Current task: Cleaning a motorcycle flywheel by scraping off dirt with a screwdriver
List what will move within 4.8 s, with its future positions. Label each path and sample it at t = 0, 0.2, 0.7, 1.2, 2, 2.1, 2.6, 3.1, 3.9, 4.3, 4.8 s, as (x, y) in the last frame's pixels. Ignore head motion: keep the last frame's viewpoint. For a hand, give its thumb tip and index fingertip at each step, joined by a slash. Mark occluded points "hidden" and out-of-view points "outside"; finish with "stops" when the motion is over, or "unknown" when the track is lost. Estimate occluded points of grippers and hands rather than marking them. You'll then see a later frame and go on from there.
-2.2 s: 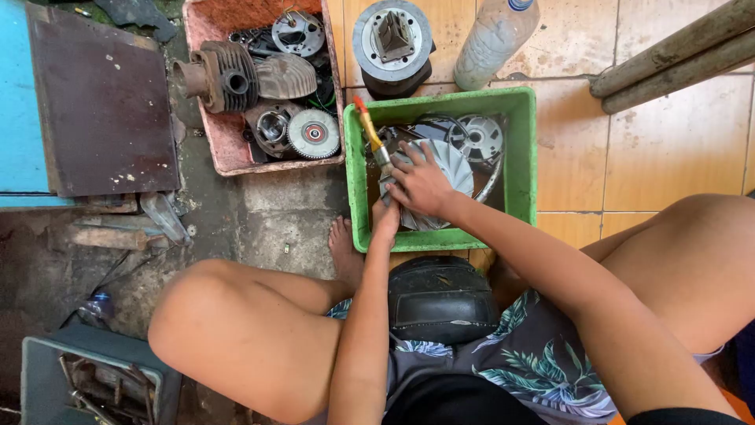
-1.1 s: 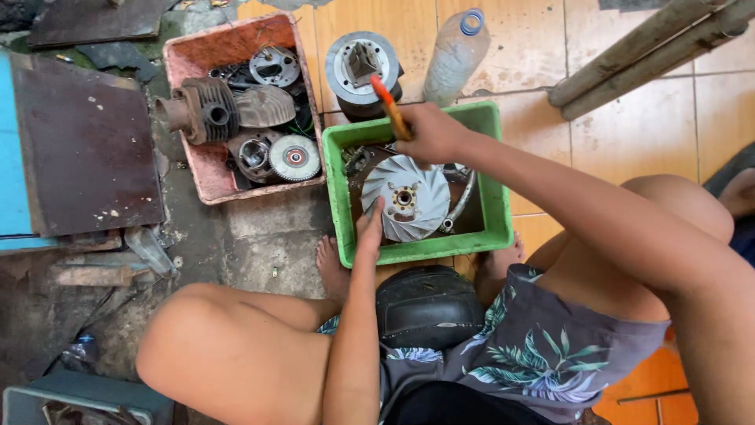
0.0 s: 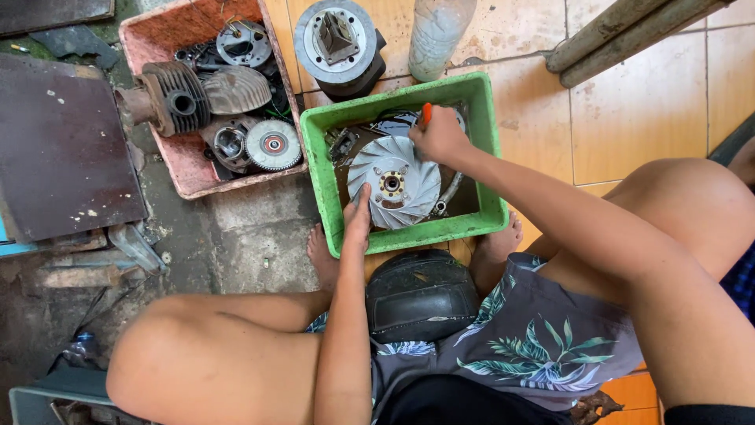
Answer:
orange and yellow handled brush tool: (422, 125) (420, 120) (429, 115) (422, 127) (442, 136) (444, 141) (446, 136) (447, 144) (442, 136) (439, 152) (427, 206)
right hand: (413, 137)/(423, 140) (415, 117)/(423, 126) (415, 122)/(424, 123) (409, 144)/(423, 137) (431, 146)/(435, 147) (421, 164)/(425, 168) (437, 137)/(439, 139) (431, 160)/(438, 160) (436, 133)/(446, 132) (424, 166)/(430, 154) (432, 208)/(425, 210)

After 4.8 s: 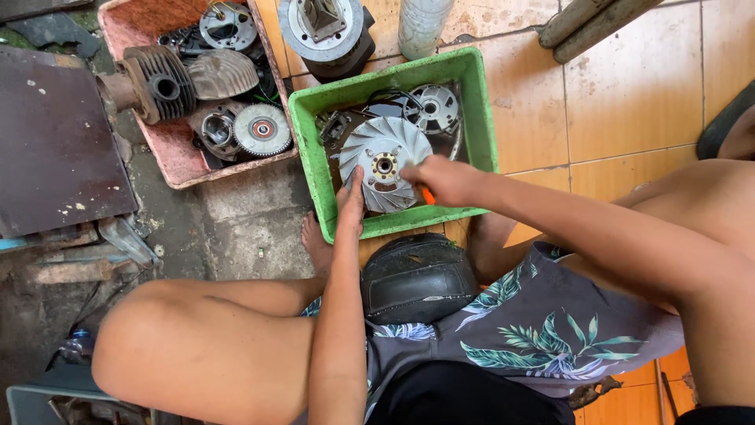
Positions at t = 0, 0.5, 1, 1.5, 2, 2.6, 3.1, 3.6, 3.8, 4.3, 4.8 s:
orange and yellow handled brush tool: (419, 187) (427, 188) (428, 212) (435, 215) (433, 219) (433, 221) (435, 214) (437, 207) (421, 217) (415, 208) (416, 210)
right hand: (425, 190)/(418, 192) (418, 203)/(414, 203) (432, 214)/(422, 213) (438, 216)/(429, 219) (432, 220)/(431, 219) (440, 219)/(429, 223) (438, 213)/(432, 217) (441, 211)/(441, 211) (428, 218)/(420, 218) (415, 210)/(416, 213) (418, 217)/(421, 212)

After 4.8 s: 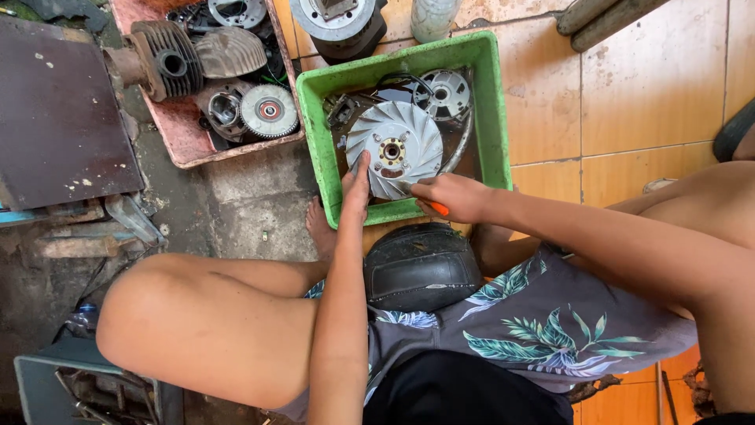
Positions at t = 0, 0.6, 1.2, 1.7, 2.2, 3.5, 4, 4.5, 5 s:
orange and yellow handled brush tool: (421, 197) (429, 196) (399, 200) (405, 207) (401, 193) (382, 191) (386, 192) (387, 192) (402, 204)
left hand: (365, 153)/(368, 165) (367, 153)/(370, 163) (371, 148)/(374, 157) (371, 149)/(372, 157) (371, 145)/(373, 157) (348, 148)/(361, 160) stops
right hand: (422, 204)/(425, 200) (433, 209)/(436, 205) (400, 214)/(405, 207) (401, 214)/(404, 211) (387, 197)/(388, 195) (372, 195)/(372, 193) (374, 196)/(376, 195) (375, 193)/(379, 192) (398, 211)/(401, 205)

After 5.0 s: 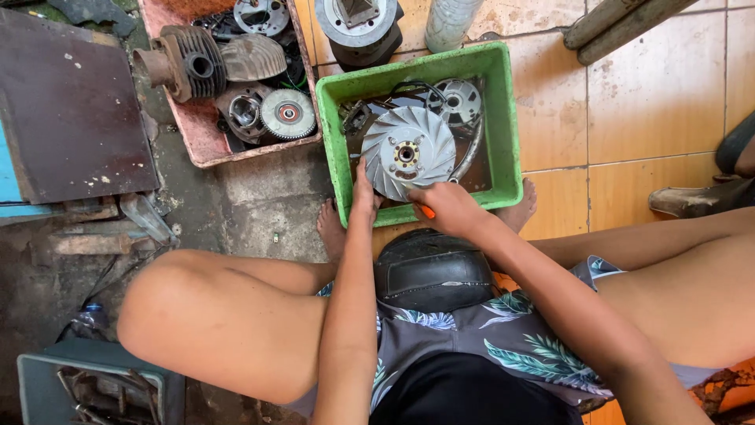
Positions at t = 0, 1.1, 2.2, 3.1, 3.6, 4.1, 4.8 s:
orange and yellow handled brush tool: (420, 203) (430, 207) (438, 197) (442, 195) (438, 189) (436, 186) (460, 169)
left hand: (363, 153)/(375, 162) (365, 162)/(370, 169) (354, 170)/(363, 171) (354, 161)/(360, 160) (353, 160)/(362, 164) (352, 159)/(357, 161) (372, 140)/(366, 154)
right hand: (417, 210)/(419, 205) (423, 214)/(434, 210) (433, 208)/(433, 203) (435, 204)/(434, 201) (430, 198)/(429, 195) (427, 188)/(419, 187) (455, 173)/(454, 168)

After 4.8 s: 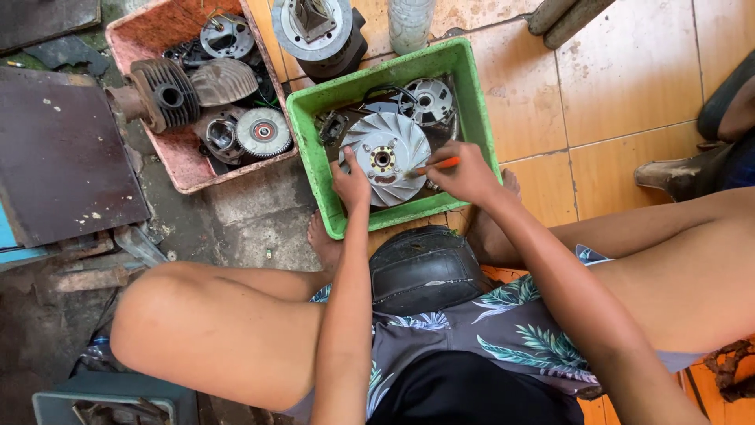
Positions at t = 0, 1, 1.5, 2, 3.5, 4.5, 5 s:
orange and yellow handled brush tool: (433, 166) (439, 168) (444, 170) (455, 161) (445, 176) (456, 135) (443, 145)
right hand: (428, 172)/(428, 166) (433, 173)/(433, 170) (436, 170)/(436, 171) (448, 164)/(449, 162) (439, 178)/(442, 178) (446, 141)/(448, 135) (433, 154)/(435, 149)

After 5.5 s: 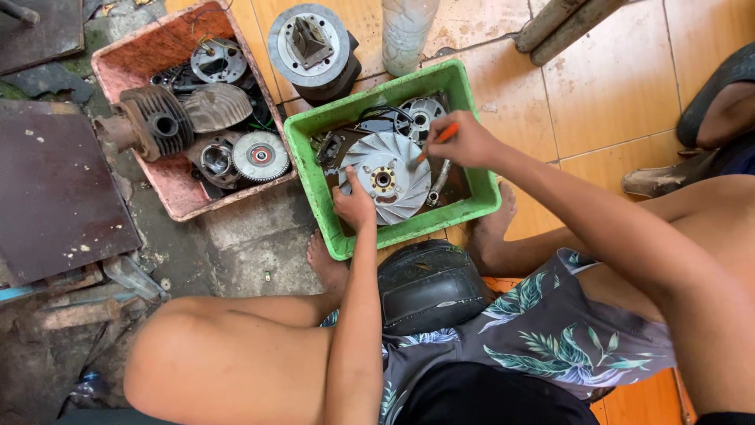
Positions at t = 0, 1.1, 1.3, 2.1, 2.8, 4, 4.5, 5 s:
orange and yellow handled brush tool: (433, 145) (424, 113) (415, 102) (415, 142) (411, 168) (422, 148) (413, 173) (409, 135)
left hand: (349, 168)/(347, 186) (343, 159)/(328, 176) (346, 166)/(343, 183) (349, 168)/(342, 184) (346, 168)/(349, 186) (340, 171)/(347, 188) (342, 170)/(345, 186) (339, 170)/(345, 181)
right hand: (426, 154)/(429, 149) (420, 131)/(414, 130) (406, 112)/(414, 128) (428, 141)/(433, 140) (416, 162)/(432, 154) (428, 140)/(441, 133) (416, 167)/(428, 159) (420, 124)/(427, 120)

